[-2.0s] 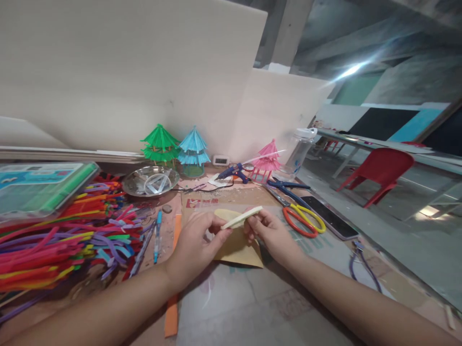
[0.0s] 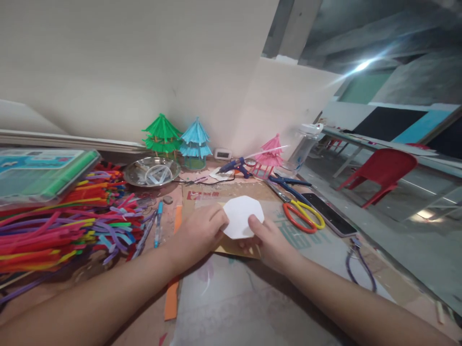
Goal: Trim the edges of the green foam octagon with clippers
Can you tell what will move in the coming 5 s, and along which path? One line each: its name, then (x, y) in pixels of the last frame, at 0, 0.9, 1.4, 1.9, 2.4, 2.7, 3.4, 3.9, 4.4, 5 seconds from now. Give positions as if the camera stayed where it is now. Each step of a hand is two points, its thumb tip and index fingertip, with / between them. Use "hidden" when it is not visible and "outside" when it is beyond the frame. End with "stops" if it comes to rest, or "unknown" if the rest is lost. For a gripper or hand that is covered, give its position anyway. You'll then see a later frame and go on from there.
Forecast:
light green foam octagon with white back: (243, 217) (252, 233) (255, 233) (244, 210) (247, 220) (238, 214) (240, 202) (248, 212) (249, 222) (250, 235)
left hand: (217, 227)/(224, 230) (224, 234)/(222, 229) stops
right hand: (248, 214)/(239, 226) (248, 230)/(235, 214) (254, 228)/(244, 219) (243, 213)/(243, 206) (246, 227)/(242, 211) (238, 221)/(234, 207) (238, 205)/(236, 197) (250, 219)/(254, 212) (251, 231)/(245, 216) (248, 244)/(239, 220)

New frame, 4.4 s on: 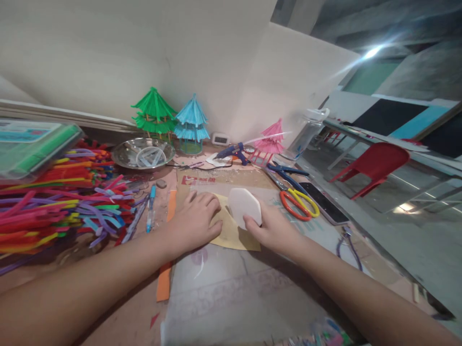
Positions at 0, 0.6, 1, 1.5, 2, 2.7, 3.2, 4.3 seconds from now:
light green foam octagon with white back: (245, 209) (244, 222) (245, 184) (244, 191) (237, 197) (245, 221) (247, 191) (243, 210)
right hand: (246, 218)/(241, 203) (242, 230)/(234, 206) (241, 188)/(238, 183) (244, 199)/(247, 186) (239, 206)/(239, 194) (243, 228)/(237, 209) (256, 190)/(248, 197) (241, 221)/(235, 204)

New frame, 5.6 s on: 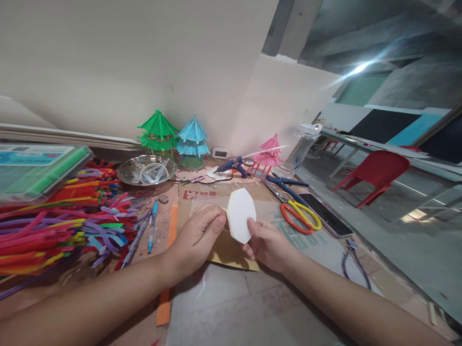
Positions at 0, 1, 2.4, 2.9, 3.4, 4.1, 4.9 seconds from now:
light green foam octagon with white back: (241, 215) (244, 210) (238, 214) (242, 227) (250, 241) (242, 211) (246, 225)
tan sandpaper sheet: (230, 249) (230, 249) (234, 244) (230, 242) (231, 242) (233, 246) (232, 239)
left hand: (224, 216)/(226, 232) (230, 223)/(226, 234) (220, 235)/(222, 223) (221, 237)/(219, 226) (220, 238)/(219, 226) (224, 218)/(219, 228) (228, 245)/(224, 229)
right hand: (248, 219)/(238, 232) (247, 216)/(242, 212) (239, 211)/(239, 213) (241, 235)/(237, 214) (246, 246)/(237, 224) (249, 216)/(242, 222) (245, 235)/(240, 209)

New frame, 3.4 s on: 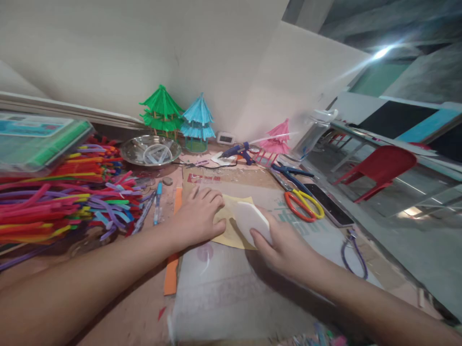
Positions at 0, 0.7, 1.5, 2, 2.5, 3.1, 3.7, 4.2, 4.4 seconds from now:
light green foam octagon with white back: (253, 223) (247, 194) (249, 208) (254, 220) (253, 193) (246, 189) (258, 200) (255, 206) (257, 219)
tan sandpaper sheet: (232, 224) (236, 227) (234, 221) (237, 222) (244, 222) stops
left hand: (222, 220)/(222, 209) (227, 200)/(223, 210) (229, 227)/(226, 212) (229, 226)/(225, 213) (230, 216)/(230, 198) (226, 189)/(228, 189) (230, 209)/(239, 206) (248, 220)/(236, 232) (257, 247)/(241, 250)
right hand: (249, 227)/(240, 207) (253, 199)/(245, 205) (248, 217)/(243, 192) (249, 222)/(241, 201) (258, 189)/(250, 200) (270, 191)/(257, 200) (270, 196)/(258, 194) (274, 192)/(265, 205) (266, 196)/(253, 204)

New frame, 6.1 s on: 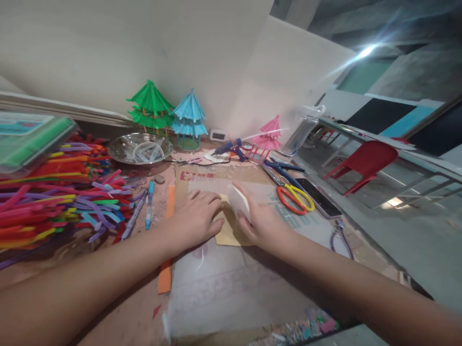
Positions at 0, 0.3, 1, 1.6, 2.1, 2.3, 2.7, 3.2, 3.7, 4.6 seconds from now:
light green foam octagon with white back: (239, 203) (260, 198) (240, 192) (243, 189) (239, 196) (233, 187) (234, 186) (254, 209) (250, 243) (283, 189)
tan sandpaper sheet: (230, 226) (235, 223) (249, 221) (249, 221) (249, 221) (249, 221) (249, 221) (249, 221) (249, 221) (242, 209)
left hand: (221, 220)/(222, 212) (221, 218)/(223, 206) (230, 196)/(223, 201) (224, 185)/(217, 203) (233, 185)/(223, 185) (228, 183)/(215, 181) (232, 189)/(216, 195) (247, 213)/(234, 215) (237, 190)/(231, 216) (229, 188)/(229, 174)
right hand: (237, 215)/(232, 189) (259, 206)/(256, 186) (247, 196)/(245, 203) (258, 190)/(251, 201) (268, 183)/(258, 204) (270, 182)/(256, 179) (273, 176)/(267, 169) (276, 184)/(270, 205) (259, 212)/(243, 223) (290, 166)/(280, 169)

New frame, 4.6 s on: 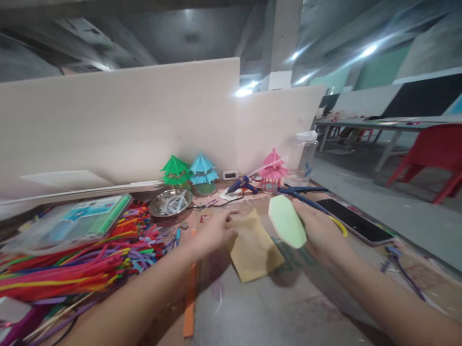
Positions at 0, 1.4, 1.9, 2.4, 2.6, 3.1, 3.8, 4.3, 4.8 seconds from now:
light green foam octagon with white back: (287, 221) (286, 218) (272, 215) (270, 213) (254, 202) stops
tan sandpaper sheet: (252, 246) (168, 205) stops
left hand: (237, 227)/(238, 213) (152, 199)/(154, 194) (262, 267)/(264, 248) (321, 289)/(304, 248) outside (238, 212)/(233, 205) (243, 304)/(249, 268) (211, 264)/(212, 244) (188, 274)/(213, 249)
right hand: (286, 199)/(280, 202) (296, 193)/(289, 204) (285, 202)/(279, 210) (287, 202)/(285, 212) (285, 206)/(286, 215) (274, 209)/(274, 220) (274, 210)/(274, 221) (262, 224)/(265, 232) (227, 304)/(210, 320)

